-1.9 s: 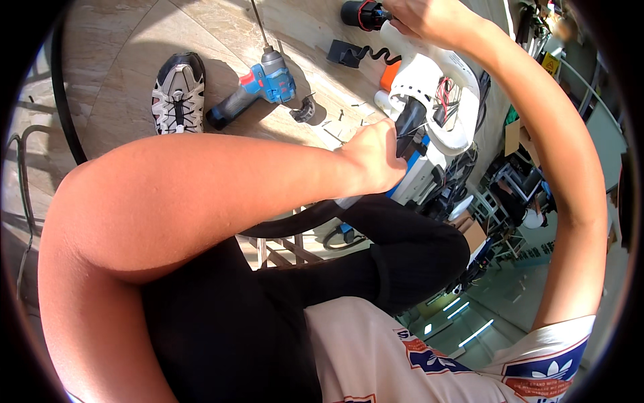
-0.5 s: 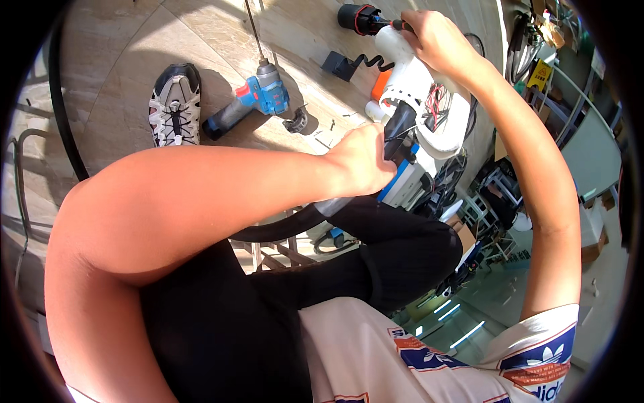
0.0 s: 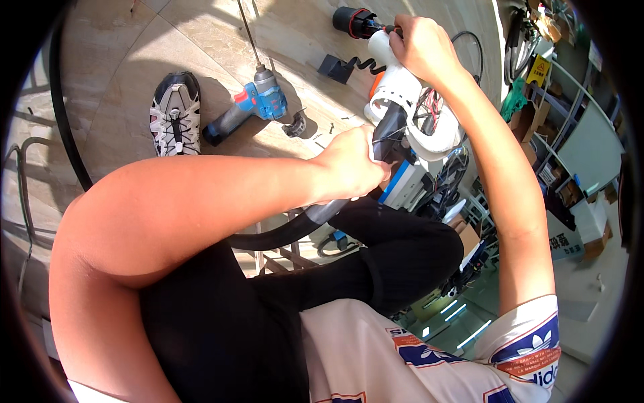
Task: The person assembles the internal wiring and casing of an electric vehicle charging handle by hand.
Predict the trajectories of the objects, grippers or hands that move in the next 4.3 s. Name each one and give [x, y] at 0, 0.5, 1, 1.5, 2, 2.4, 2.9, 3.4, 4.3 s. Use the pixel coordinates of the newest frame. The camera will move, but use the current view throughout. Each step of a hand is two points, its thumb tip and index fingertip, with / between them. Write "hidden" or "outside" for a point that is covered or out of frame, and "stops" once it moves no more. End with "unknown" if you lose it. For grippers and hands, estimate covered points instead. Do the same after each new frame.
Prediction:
white EV charging handle with cable: [408, 93] [410, 78] [404, 78] [416, 75] [403, 123] [407, 142] [401, 144] [398, 166] [392, 145]
orange and black screwdriver: [390, 29] outside hidden hidden hidden hidden hidden hidden hidden
left hand: [384, 172]/[378, 157] [372, 167]/[369, 156] [368, 169]/[368, 153] [375, 172]/[363, 153] [338, 84]/outside [335, 113]/[316, 27] [329, 106]/[326, 20] [320, 125]/[334, 36] [309, 91]/[362, 5]
right hand: [394, 31]/[401, 31] [440, 6]/[443, 0] [376, 91]/[356, 91] [455, 93]/[435, 83] [438, 216]/[447, 203] [412, 236]/[422, 231] [401, 246]/[409, 237] [395, 271]/[404, 262] [401, 245]/[410, 240]

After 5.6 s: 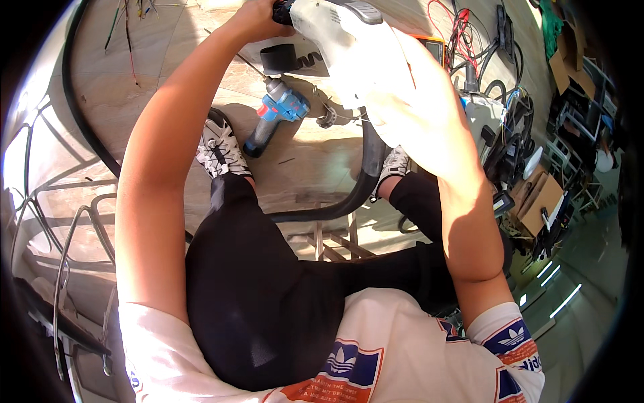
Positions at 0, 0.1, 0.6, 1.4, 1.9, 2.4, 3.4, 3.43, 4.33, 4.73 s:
white EV charging handle with cable: [360, 55] [356, 54] [351, 59] [394, 73] [405, 101] [423, 113] [414, 106] [402, 98] [356, 43] [352, 45]
black dust cap with wavy tether: [279, 58] [279, 58] [279, 58] [279, 58] [308, 67] [240, 25] [262, 19] [261, 22] outside outside
left hand: [292, 32]/[278, 6] [285, 33]/[275, 7] [282, 35]/[275, 4] [308, 65]/[264, 36] [318, 63]/[310, 51] [269, 40]/[234, 9] [290, 43]/outside [288, 42]/outside [398, 135]/[392, 111] [391, 129]/[383, 130]
right hand: [364, 88]/[367, 39] [361, 82]/[364, 21] [379, 96]/[385, 35] [430, 116]/[451, 66] [459, 214]/[489, 145] [466, 223]/[495, 163] [458, 203]/[476, 134] [454, 188]/[469, 123] [364, 65]/[385, 22] [399, 80]/[401, 79]

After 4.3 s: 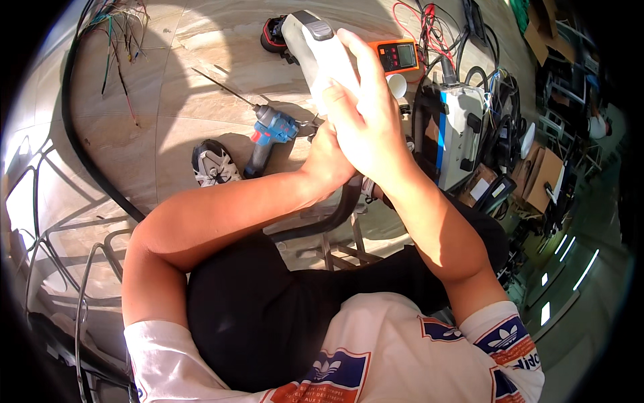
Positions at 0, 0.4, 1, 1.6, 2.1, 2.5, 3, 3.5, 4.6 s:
white EV charging handle with cable: [324, 62] [322, 65] [326, 64] [343, 59] [355, 73] [347, 71] [349, 69] [346, 59] [336, 63]
black dust cap with wavy tether: [270, 36] [382, 19] [263, 25] [213, 69] hidden hidden hidden hidden hidden
left hand: [378, 138]/[370, 117] [370, 134]/[364, 136] [375, 138]/[367, 128] [373, 136]/[372, 121] [379, 134]/[376, 123] [378, 133]/[377, 122] [380, 133]/[383, 120] [379, 131]/[382, 119] [370, 131]/[370, 121]
right hand: [331, 82]/[343, 40] [376, 87]/[378, 85] [350, 87]/[356, 80] [296, 15]/[297, 3] [283, 22]/[286, 22] [283, 24]/[283, 25] [279, 21]/[280, 18] [281, 13]/[294, 11] [274, 19]/[282, 17]

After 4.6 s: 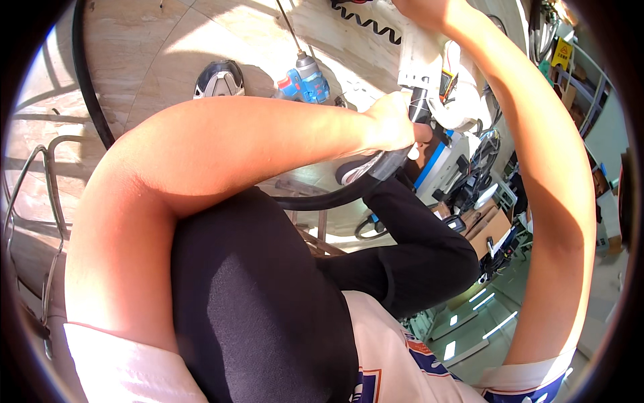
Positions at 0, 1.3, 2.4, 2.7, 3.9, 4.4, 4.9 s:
white EV charging handle with cable: [431, 65] [438, 69] [445, 72] [440, 66] [432, 45] [434, 39] [432, 39]
right hand: outside outside/[419, 4] outside outside outside outside outside

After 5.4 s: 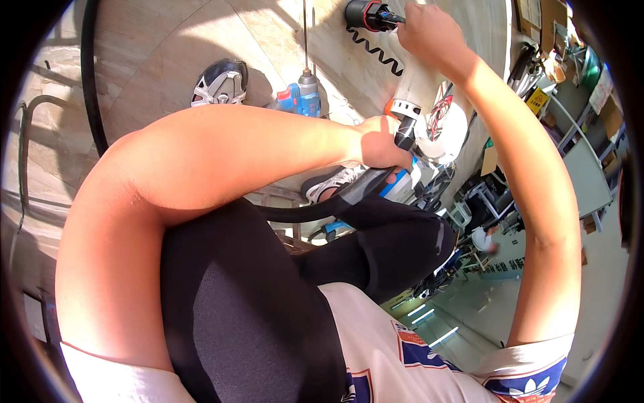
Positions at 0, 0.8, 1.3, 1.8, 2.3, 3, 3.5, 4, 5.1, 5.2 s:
white EV charging handle with cable: [423, 91] [426, 90] [425, 86] [428, 86] [429, 69] [428, 92] [429, 126] [431, 142] [482, 174] [489, 174]
black dust cap with wavy tether: [356, 13] [356, 8] [354, 7] [355, 4] outside [389, 28] [355, 1] outside outside [488, 2]
orange and black screwdriver: [395, 18] [399, 18] [406, 18] [285, 29] stops
left hand: [407, 165]/[404, 160] [405, 162]/[403, 159] [408, 156]/[418, 153] [407, 157]/[407, 160] [406, 154]/[401, 152] [391, 161]/[375, 145] [384, 43]/outside [387, 40]/outside [457, 56]/outside [467, 58]/outside
right hand: [411, 27]/[417, 27] [410, 35]/[415, 23] [420, 26]/[425, 25] [415, 32]/[416, 22] [474, 87]/[438, 70] [435, 109]/[407, 81] [446, 168]/[401, 122] [444, 190]/[395, 143] [487, 117]/[481, 67] [495, 117]/[489, 60]

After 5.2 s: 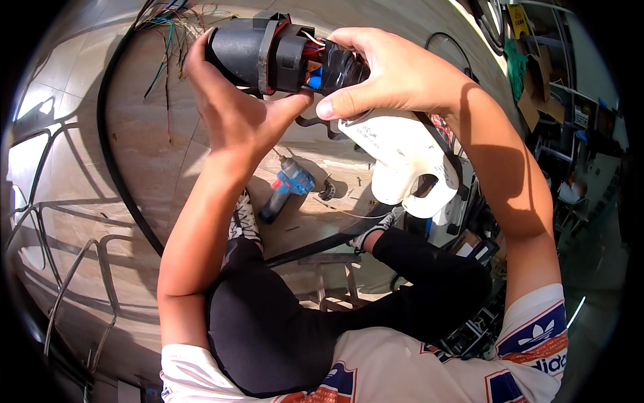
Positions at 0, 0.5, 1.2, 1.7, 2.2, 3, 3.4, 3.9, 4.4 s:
white EV charging handle with cable: [402, 153] [407, 147] [371, 169] [381, 179] [429, 226] [420, 209] [403, 195] [377, 205] [384, 193]
black dust cap with wavy tether: [240, 53] [255, 28] [260, 24] [302, 66] [347, 136] [318, 42] [334, 16] [378, 40] [411, 99]
left hand: [298, 86]/[210, 31] [301, 65]/outside [272, 58]/outside [310, 116]/[259, 11] [350, 241]/[298, 2] [251, 120]/outside outside [505, 57]/[469, 21] [460, 57]/[441, 33]
right hand: [324, 114]/[318, 63] [331, 92]/[317, 27] [304, 95]/[315, 72] [328, 124]/[332, 73] [351, 223]/[329, 116] [338, 175]/[342, 155] [343, 147]/[349, 143] [348, 152]/[349, 143] [371, 138]/[365, 132]

